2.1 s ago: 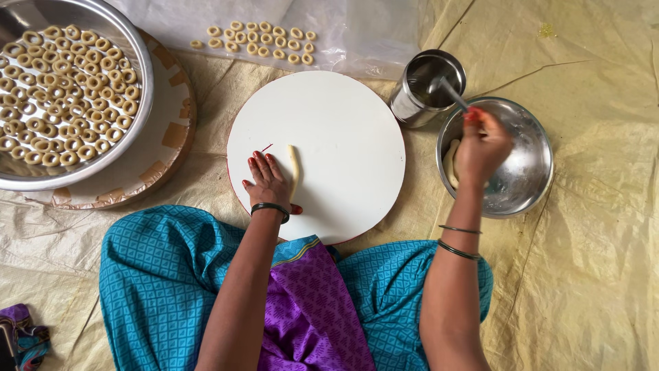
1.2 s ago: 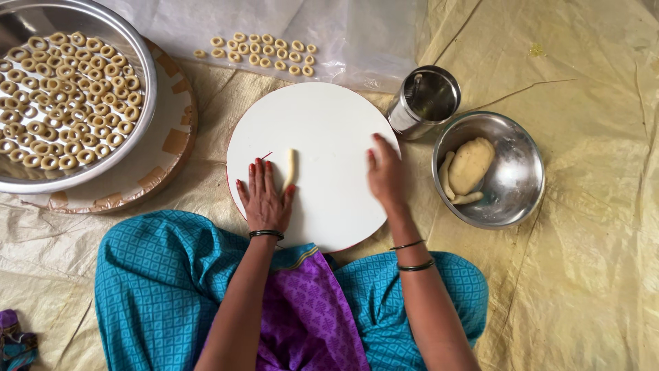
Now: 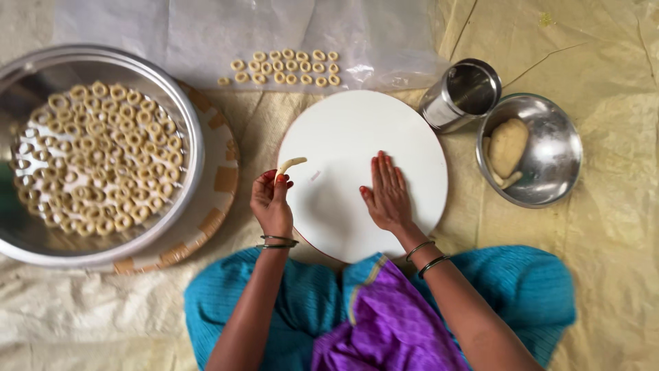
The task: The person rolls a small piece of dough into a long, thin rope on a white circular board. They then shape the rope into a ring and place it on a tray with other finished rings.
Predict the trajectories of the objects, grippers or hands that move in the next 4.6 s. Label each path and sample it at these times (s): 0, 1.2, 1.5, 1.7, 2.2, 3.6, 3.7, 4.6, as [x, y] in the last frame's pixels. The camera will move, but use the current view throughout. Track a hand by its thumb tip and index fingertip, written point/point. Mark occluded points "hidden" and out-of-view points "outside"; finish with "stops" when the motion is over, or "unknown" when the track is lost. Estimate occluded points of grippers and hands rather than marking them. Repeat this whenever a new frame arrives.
dough rope: [285, 167] [258, 162] [264, 159] [268, 156] [269, 139] [314, 130] [346, 157] [346, 157]
left hand: [279, 172]/[276, 169] [251, 152]/[252, 144] [261, 157]/[259, 143] [267, 156]/[264, 142] [267, 137]/[264, 125] [311, 160]/[314, 135] [318, 173]/[325, 153] [405, 273]/[409, 271]
right hand: [361, 184]/[376, 152] [306, 227]/[309, 187] [311, 151]/[325, 112] [330, 126]/[352, 91] [370, 177]/[397, 149] [311, 205]/[328, 171] [333, 196]/[357, 167] [341, 193]/[360, 154]

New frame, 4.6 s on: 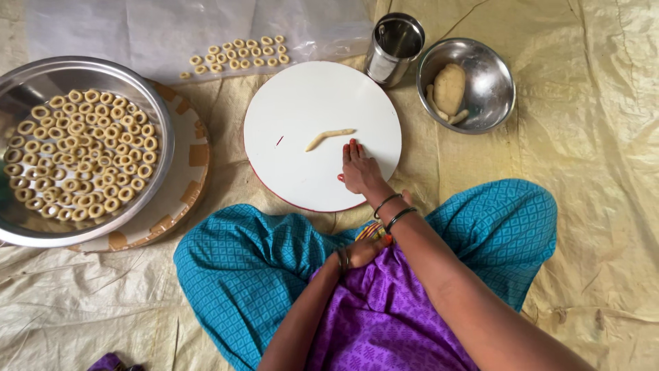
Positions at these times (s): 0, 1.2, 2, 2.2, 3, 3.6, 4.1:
dough rope: [329, 134] [341, 138] [334, 162] [333, 145] [328, 165] [324, 134] [324, 138]
left hand: [401, 233]/[407, 235] [253, 114]/[262, 110] [255, 116]/[266, 111] [256, 116]/[267, 112] [254, 117]/[265, 113] stops
right hand: [331, 174]/[343, 136] [314, 173]/[311, 141] [312, 200]/[320, 163] [299, 170]/[298, 136] [306, 204]/[309, 170] [285, 135]/[277, 105] [283, 147]/[280, 117]

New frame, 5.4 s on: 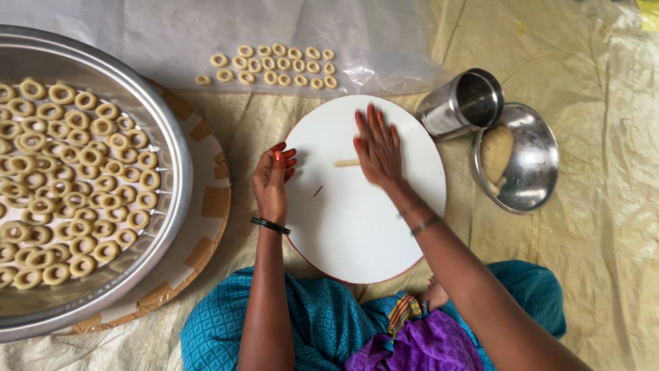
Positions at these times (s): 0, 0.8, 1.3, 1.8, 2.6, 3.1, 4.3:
dough rope: [359, 162] [366, 151] [386, 217] [373, 164] [378, 177] [374, 200] [370, 199]
right hand: [352, 131]/[357, 99] [358, 105]/[370, 74] [388, 225]/[394, 194] [365, 110]/[373, 81] [346, 147]/[349, 115] [337, 212]/[342, 178] [320, 200]/[325, 164]

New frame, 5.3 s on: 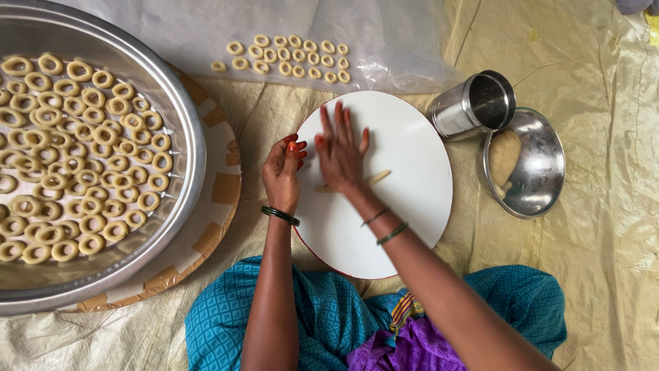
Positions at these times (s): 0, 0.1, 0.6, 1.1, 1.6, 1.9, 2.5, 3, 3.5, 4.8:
dough rope: [356, 185] [353, 186] [370, 216] [371, 159] [377, 199] [368, 153] [378, 197] [372, 159] [372, 189] hidden
right hand: [311, 128]/[321, 95] [324, 118]/[332, 83] [379, 210]/[395, 176] [374, 128]/[379, 98] [365, 203]/[364, 171] [336, 120]/[344, 85] [342, 211]/[347, 176] [326, 130]/[328, 96] [325, 189]/[335, 154] [323, 108]/[331, 79]

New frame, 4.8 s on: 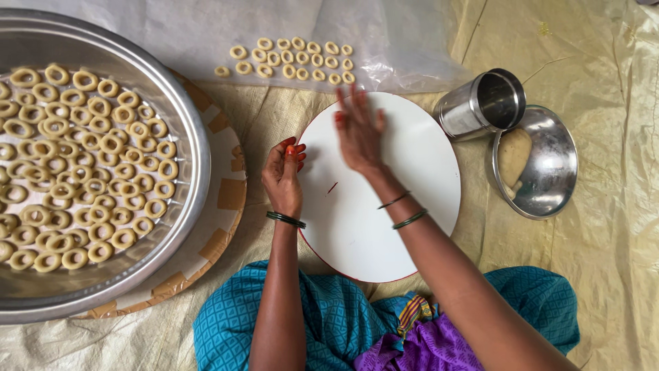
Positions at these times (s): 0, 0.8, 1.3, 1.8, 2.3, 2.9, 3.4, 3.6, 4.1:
dough rope: hidden [376, 158] [377, 166] [378, 146] [360, 198] [372, 154] [366, 203] [377, 163] [379, 198]
left hand: [290, 143]/[294, 135] [291, 139]/[294, 131] [294, 141]/[295, 132] [312, 159]/[305, 148] [305, 159]/[300, 148] stops
right hand: [329, 110]/[336, 80] [359, 131]/[364, 101] [399, 185]/[394, 169] [380, 113]/[397, 86] [345, 220]/[356, 183] [367, 122]/[379, 90] [365, 219]/[369, 183] [374, 134]/[379, 104] [379, 208]/[386, 174]

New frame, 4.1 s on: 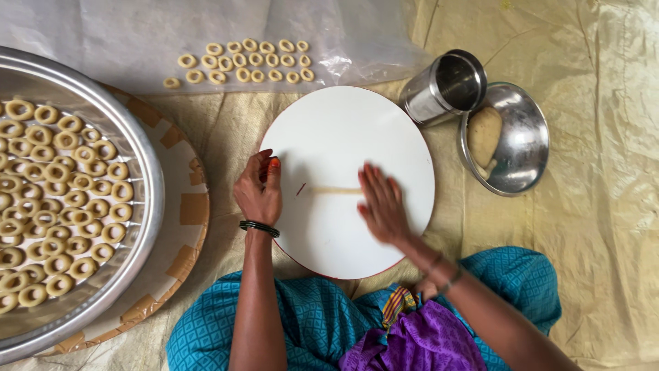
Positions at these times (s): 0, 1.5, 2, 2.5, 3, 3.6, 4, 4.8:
dough rope: [355, 192] [363, 151] [374, 201] [372, 163] [375, 201] [367, 151] [369, 190] [363, 188]
left hand: [273, 163]/[269, 153] [271, 166]/[267, 157] [271, 164]/[269, 155] [271, 165]/[268, 157] [272, 164]/[269, 155] [275, 160]/[273, 154] [266, 154]/[267, 146] [259, 152]/[262, 144]
right hand: [356, 202]/[360, 167] [365, 114]/[369, 83] [389, 214]/[390, 179] [368, 130]/[370, 100] [345, 233]/[346, 197] [324, 128]/[323, 97] [328, 221]/[335, 186] [313, 217]/[318, 179]

